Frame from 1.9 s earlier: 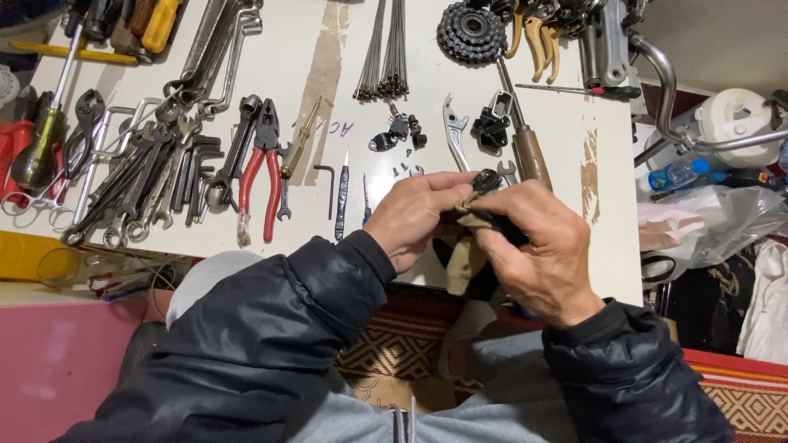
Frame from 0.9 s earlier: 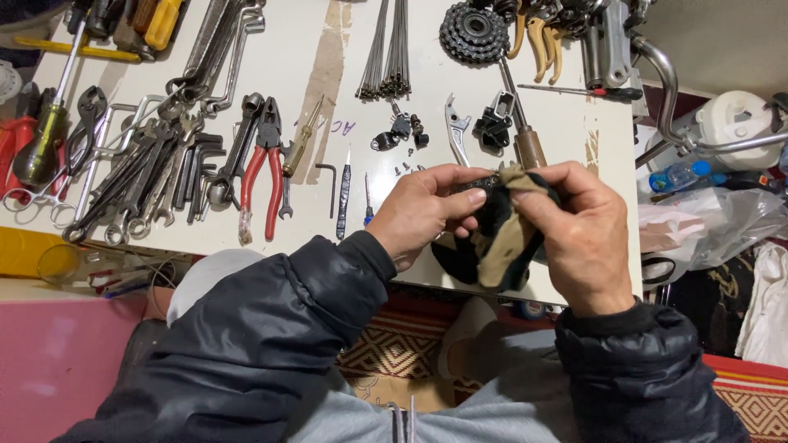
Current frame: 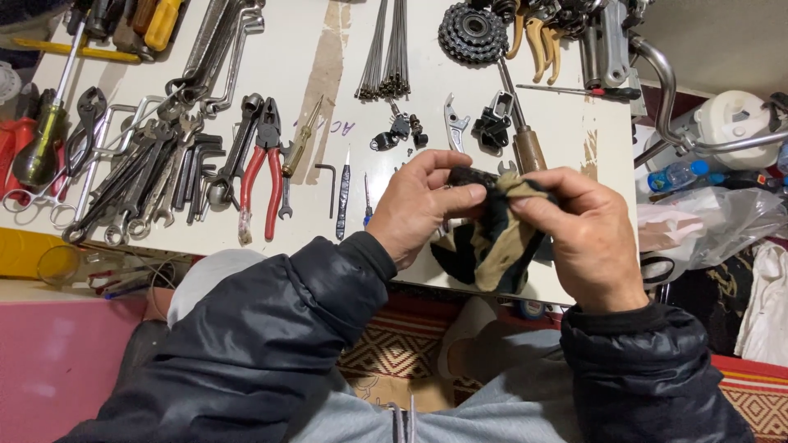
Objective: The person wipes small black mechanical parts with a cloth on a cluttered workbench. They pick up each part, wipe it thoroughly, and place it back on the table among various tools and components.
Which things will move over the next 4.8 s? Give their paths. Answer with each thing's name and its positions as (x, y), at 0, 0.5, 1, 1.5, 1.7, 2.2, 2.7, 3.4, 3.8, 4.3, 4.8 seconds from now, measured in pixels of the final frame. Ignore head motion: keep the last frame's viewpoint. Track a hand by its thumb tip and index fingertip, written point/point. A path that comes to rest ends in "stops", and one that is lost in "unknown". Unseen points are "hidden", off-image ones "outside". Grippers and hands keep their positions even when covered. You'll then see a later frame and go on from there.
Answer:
tan and black striped cloth: (496, 234) (488, 240) (490, 243) (492, 246) (502, 235) (507, 227) (501, 232) (495, 229) (507, 231) stops
black rectangular reservoir cap: (469, 180) (472, 174) (481, 180) (488, 183) (487, 191) (468, 195) (475, 202) (472, 194) (483, 197) stops
left hand: (480, 194)/(471, 166) (472, 182)/(474, 162) (478, 190)/(481, 172) (481, 194)/(492, 173) (490, 201)/(501, 181) (481, 204)/(486, 187) (474, 213)/(484, 181) (472, 202)/(485, 183) (490, 221)/(487, 187) (489, 220)/(491, 179) (487, 220)/(485, 184)
right hand: (514, 205)/(516, 183) (502, 206)/(501, 186) (501, 208)/(503, 201) (500, 208)/(511, 205) (515, 194)/(528, 190) (537, 180)/(544, 176) (510, 187)/(517, 185) (514, 196)/(522, 183) (528, 194)/(535, 183) (530, 194)/(535, 179) (538, 191)/(545, 176)

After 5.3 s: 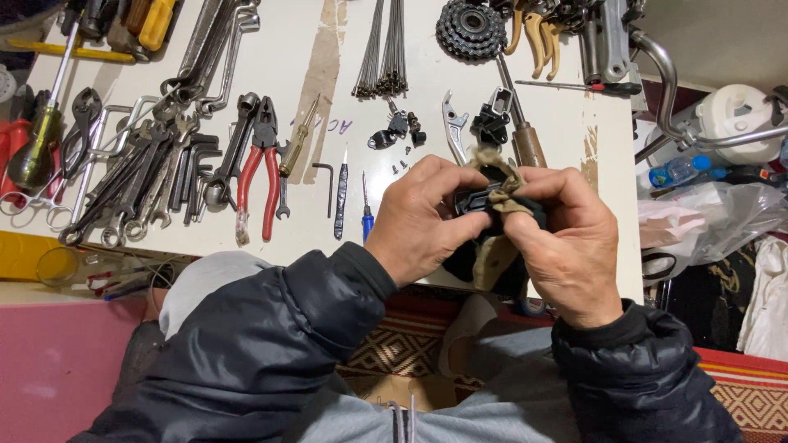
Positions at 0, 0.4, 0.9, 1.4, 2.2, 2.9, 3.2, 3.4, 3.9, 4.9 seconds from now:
tan and black striped cloth: (496, 231) (503, 233) (500, 231) (501, 227) (489, 237) (481, 241) (478, 241) (477, 241) (484, 240) (487, 238)
black rectangular reservoir cap: (474, 201) (486, 199) (481, 199) (482, 187) (472, 201) (460, 198) (459, 200) (459, 202) (472, 201) (474, 196)
left hand: (484, 215)/(485, 185) (497, 218)/(494, 189) (493, 219)/(491, 188) (485, 210)/(486, 173) (475, 215)/(487, 181) (467, 212)/(477, 176) (466, 212)/(478, 186) (464, 212)/(478, 186) (473, 209)/(472, 188) (473, 209)/(479, 181)
right hand: (512, 212)/(519, 201) (531, 191)/(548, 185) (512, 191)/(530, 183) (524, 183)/(537, 167) (494, 196)/(497, 187) (485, 201)/(480, 193) (496, 199)/(491, 189) (488, 200)/(484, 191) (507, 195)/(504, 180) (503, 189)/(502, 180)

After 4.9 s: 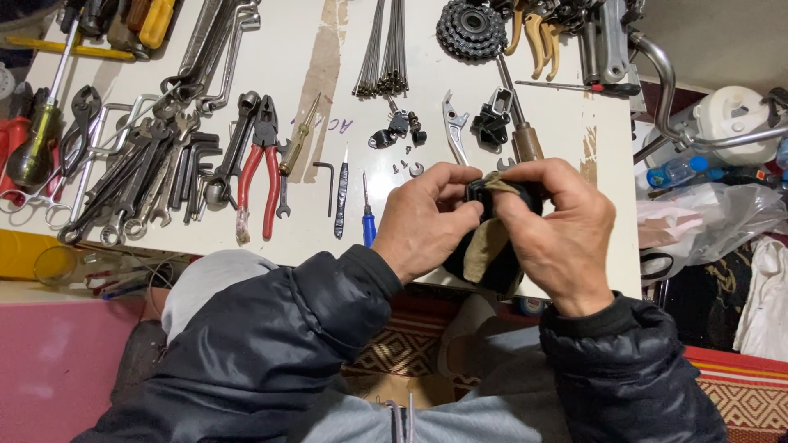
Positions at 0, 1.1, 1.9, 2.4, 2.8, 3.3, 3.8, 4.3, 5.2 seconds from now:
tan and black striped cloth: (490, 236) (502, 224) (693, 209) (703, 215) (689, 212) (679, 209) (666, 206) (652, 205) (635, 207)
black rectangular reservoir cap: (477, 194) (472, 203) (485, 187) (490, 179) (494, 173) stops
larger silver open-end wrench: (506, 165) (506, 165) (506, 165) (506, 165) (561, 210) (549, 221) (523, 236) (525, 257) (424, 230)
left hand: (476, 208)/(482, 180) (472, 213)/(480, 182) (489, 182)/(481, 169) (498, 168)/(485, 168) (522, 218)/(517, 209) (535, 268)/(521, 258) (487, 279)/(502, 263) (486, 284)/(504, 272) (441, 256)/(427, 246)
right hand: (506, 187)/(505, 178) (536, 172)/(532, 160) outside outside outside outside outside/(782, 147) (769, 162)/(754, 143) (745, 167)/(721, 140)

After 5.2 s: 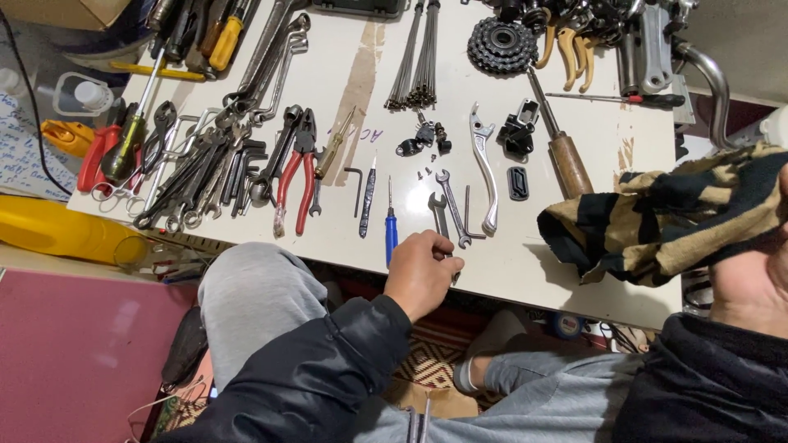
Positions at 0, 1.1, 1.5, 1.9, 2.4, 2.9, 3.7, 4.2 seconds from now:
tan and black striped cloth: (665, 215) (651, 221) (646, 226) (644, 226) (600, 218) (538, 239) (541, 256) (543, 257)
small black clamp bracket: (409, 148) (412, 146) (413, 144) (407, 140) (437, 139) (510, 202) (525, 220) hidden
left hand: (461, 259)/(449, 249) (393, 151)/(404, 129) (401, 149)/(411, 137) (395, 143)/(401, 130) (436, 149)/(438, 133) (511, 213)/(525, 190) (523, 230)/(514, 214) (511, 225)/(515, 209)
right hand: (786, 172)/(763, 146) (763, 176)/(755, 158) (771, 195)/(768, 171) (762, 201)/(757, 171) (672, 170)/(692, 153) (539, 200)/(539, 189) (541, 210)/(541, 187) (537, 218)/(542, 189)

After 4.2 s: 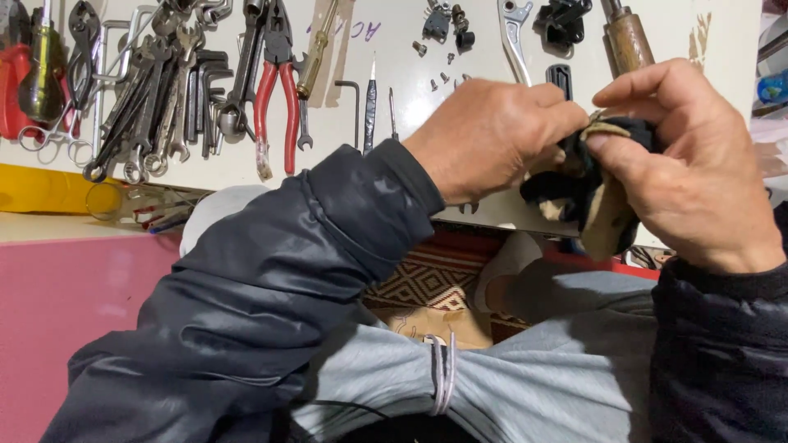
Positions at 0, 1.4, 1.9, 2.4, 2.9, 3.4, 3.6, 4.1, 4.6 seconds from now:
tan and black striped cloth: (600, 191) (597, 152) (576, 174) (570, 165) (578, 176) (574, 179) (575, 178) (577, 167) (595, 157)
small black clamp bracket: hidden (575, 115) (564, 120) (555, 125) hidden hidden hidden hidden (563, 130)
left hand: (555, 149)/(565, 129) (563, 137)/(568, 104) (572, 152)/(581, 127) (556, 133)/(574, 107) (580, 157)/(578, 136) (558, 148)/(589, 118) (568, 151)/(572, 124) (571, 144)/(575, 111) (574, 157)/(580, 117)
right hand: (595, 139)/(606, 98) (656, 91)/(668, 73) (622, 100)/(622, 101) (592, 115)/(586, 99) (631, 95)/(629, 96) (587, 122)/(594, 110) (611, 100)/(613, 99) (602, 104)/(607, 96) (639, 90)/(652, 77)

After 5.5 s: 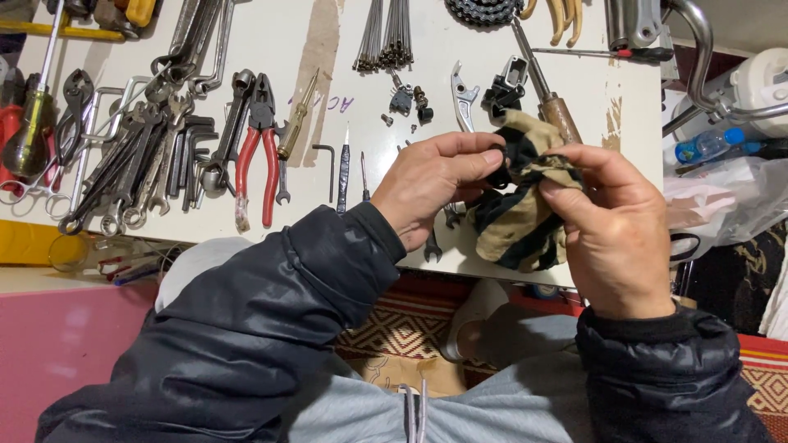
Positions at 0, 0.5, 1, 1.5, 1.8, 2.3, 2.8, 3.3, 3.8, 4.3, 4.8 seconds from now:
tan and black striped cloth: (520, 203) (517, 209) (522, 210) (539, 202) (526, 213) (544, 213) (520, 203) (523, 218) (523, 218) (531, 217) (525, 214)
small black clamp bracket: (502, 166) (513, 176) (514, 179) (520, 175) (514, 168) (529, 183) (503, 174) (517, 180) (514, 179) (522, 184) (523, 172)
left hand: (499, 159)/(503, 144) (505, 165)/(508, 172) (503, 166)/(513, 180) (499, 168)/(514, 177) (497, 160)/(509, 171) (519, 189)/(529, 193) (492, 161)/(501, 175) (505, 173)/(517, 178) (503, 172)/(516, 182) (509, 179)/(523, 187) (511, 172)/(525, 175)
right hand: (544, 189)/(558, 154) (543, 196)/(541, 166) (535, 194)/(546, 161) (558, 172)/(587, 139) (543, 184)/(546, 150) (567, 177)/(592, 146) (540, 191)/(542, 161) (539, 180)/(550, 157) (535, 179)/(542, 157) (549, 170)/(559, 157) (549, 170)/(564, 155)

